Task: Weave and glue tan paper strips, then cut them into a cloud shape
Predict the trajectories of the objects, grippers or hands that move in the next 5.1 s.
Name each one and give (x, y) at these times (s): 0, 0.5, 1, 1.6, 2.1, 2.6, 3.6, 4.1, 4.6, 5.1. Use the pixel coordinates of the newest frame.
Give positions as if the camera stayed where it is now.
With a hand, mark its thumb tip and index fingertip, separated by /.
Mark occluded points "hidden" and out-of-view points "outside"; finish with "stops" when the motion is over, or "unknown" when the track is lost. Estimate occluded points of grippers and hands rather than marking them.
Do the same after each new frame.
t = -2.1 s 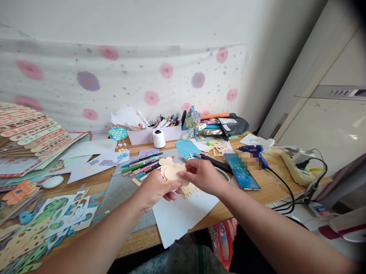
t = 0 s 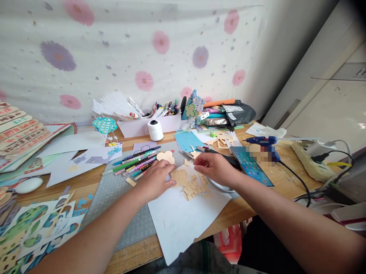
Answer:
woven tan paper cloud: (179, 177) (176, 170) (181, 175) (181, 177) (179, 180) (179, 184) (174, 177) (171, 175) (170, 177) (166, 179)
blue hot glue gun: (264, 143) (264, 143) (264, 143) (264, 143) (264, 143) (264, 143) (264, 143) (258, 152) (248, 166) (233, 187)
left hand: (175, 182)/(178, 170) (172, 168)/(165, 170) (175, 169)/(170, 174) (177, 171)/(174, 170) (174, 170)/(174, 167) (177, 175)/(177, 176) unknown
right hand: (195, 168)/(196, 169) (191, 171)/(190, 168) (186, 171)/(194, 176) (185, 172)/(182, 165) (184, 173)/(179, 165) (184, 179)/(183, 176) (210, 164)/(209, 154) unknown

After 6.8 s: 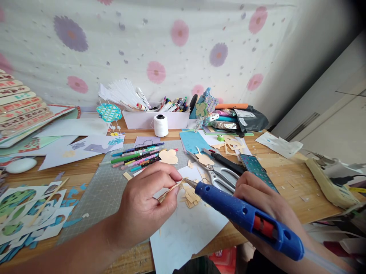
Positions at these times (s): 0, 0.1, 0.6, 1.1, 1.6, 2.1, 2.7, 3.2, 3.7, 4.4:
woven tan paper cloud: (173, 188) (174, 188) (185, 203) (184, 199) (189, 198) (191, 202) (195, 197) (195, 197) (182, 178) (179, 177)
blue hot glue gun: (246, 215) (245, 216) (227, 178) (226, 173) (229, 170) (228, 171) (238, 173) (246, 177) (246, 194) (242, 221)
left hand: (173, 183)/(177, 195) (174, 183)/(176, 196) (184, 193)/(177, 205) (186, 189)/(179, 197) (184, 185)/(184, 183) (181, 185)/(183, 184) (180, 188)/(187, 189) (183, 192)/(187, 179) (167, 176)/(172, 171) (167, 173)/(174, 170)
right hand: (232, 209)/(237, 218) (233, 208)/(237, 216) (197, 194)/(210, 184) (197, 191)/(204, 184) (201, 188)/(203, 178) (200, 189)/(203, 178) (204, 186)/(209, 177) (206, 187)/(211, 179) (222, 197)/(224, 199) (224, 217)/(218, 210)

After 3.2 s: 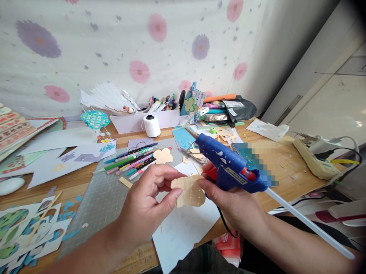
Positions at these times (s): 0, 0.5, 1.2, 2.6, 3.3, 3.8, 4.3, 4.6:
woven tan paper cloud: (189, 191) (173, 175) (171, 175) (169, 178) (168, 180) (165, 178) (165, 184) (170, 181)
blue hot glue gun: (229, 165) (234, 181) (233, 205) (225, 203) (224, 203) (225, 201) (220, 203) (229, 189)
left hand: (177, 188)/(178, 175) (159, 175)/(162, 170) (158, 173)/(164, 169) (160, 173)/(165, 175) (158, 173)/(164, 176) (156, 172)/(164, 175) (158, 174)/(164, 180) (160, 173)/(164, 177)
right hand: (198, 180)/(203, 172) (213, 186)/(215, 189) (217, 205)/(210, 200) (216, 205)/(209, 199) (216, 206)/(205, 201) (216, 205)/(208, 200) (213, 207)/(204, 202) (216, 196)/(212, 197)

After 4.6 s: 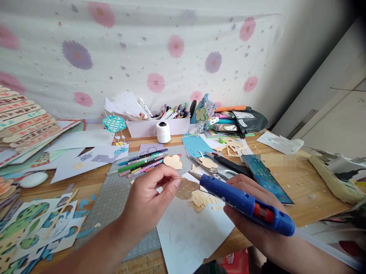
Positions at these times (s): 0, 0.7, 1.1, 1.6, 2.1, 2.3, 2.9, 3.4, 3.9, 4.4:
woven tan paper cloud: (185, 188) (184, 193) (184, 196) (182, 195) (184, 193) (182, 195) (197, 203) (200, 208) (196, 205) (197, 187)
blue hot glue gun: (244, 202) (242, 211) (240, 216) (231, 226) (253, 196) (252, 191) (234, 179) (229, 184) (225, 179) (229, 172)
left hand: (176, 179)/(180, 184) (179, 181)/(179, 179) (180, 182)/(180, 183) (179, 182)/(181, 184) (181, 179)/(179, 184) (178, 177)/(177, 183) (189, 184)/(185, 188) (195, 193)/(196, 195) (199, 194)/(198, 191) (196, 186)/(197, 184)
right hand: (230, 209)/(227, 209) (233, 218)/(224, 213) (231, 221)/(224, 213) (233, 211)/(223, 207) (237, 201)/(235, 199) (231, 199)/(236, 202) (209, 195)/(213, 188) (212, 199)/(214, 194) (207, 197)/(211, 186) (210, 190)/(213, 181)

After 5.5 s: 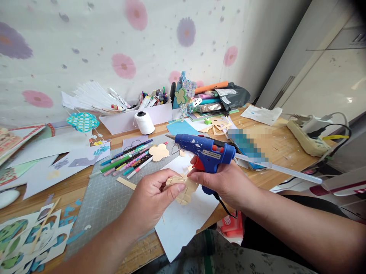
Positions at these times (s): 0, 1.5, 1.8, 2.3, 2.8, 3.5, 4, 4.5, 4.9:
woven tan paper cloud: (182, 188) (159, 172) (158, 174) (160, 168) (158, 168) (158, 171) (159, 170) (164, 174) (177, 182)
blue hot glue gun: (205, 152) (228, 174) (224, 175) (225, 175) (226, 184) (227, 190) (223, 190) (231, 154) (204, 155)
left hand: (185, 183)/(186, 190) (163, 166)/(156, 167) (164, 168)/(153, 169) (161, 163)/(155, 165) (158, 165)/(153, 165) (159, 169)/(154, 174) (160, 169)/(154, 170) (167, 167)/(160, 170) (176, 174)/(171, 177)
right hand: (189, 177)/(192, 165) (218, 185)/(212, 184) (216, 187)/(209, 185) (217, 186)/(212, 185) (224, 192)/(212, 189) (223, 193)/(217, 189) (221, 187)/(219, 188) (207, 169)/(215, 163) (186, 173)/(199, 163)

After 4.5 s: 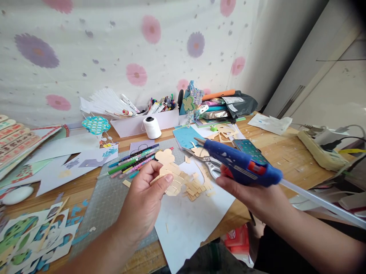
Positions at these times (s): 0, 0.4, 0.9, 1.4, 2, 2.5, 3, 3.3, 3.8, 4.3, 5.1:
woven tan paper cloud: (170, 180) (183, 189) (167, 172) (179, 170) (164, 179) (187, 163) (175, 174) (187, 195) (190, 209) (189, 204) (174, 184)
blue hot glue gun: (240, 164) (213, 164) (261, 149) (326, 157) outside (280, 134) (278, 138) stops
left hand: (174, 173)/(167, 175) (182, 181)/(177, 183) (170, 165)/(166, 166) (185, 170)/(176, 160) (170, 180)/(164, 176) (192, 168)/(185, 164) (174, 175)/(164, 174) (183, 193)/(176, 184) (178, 227)/(170, 194) (176, 210)/(173, 189) (168, 182)/(163, 177)
right hand: (214, 177)/(222, 171) (192, 181)/(205, 170) (233, 158)/(236, 154) (260, 165)/(258, 155) (301, 132)/(299, 129) (269, 138)/(269, 138) unknown

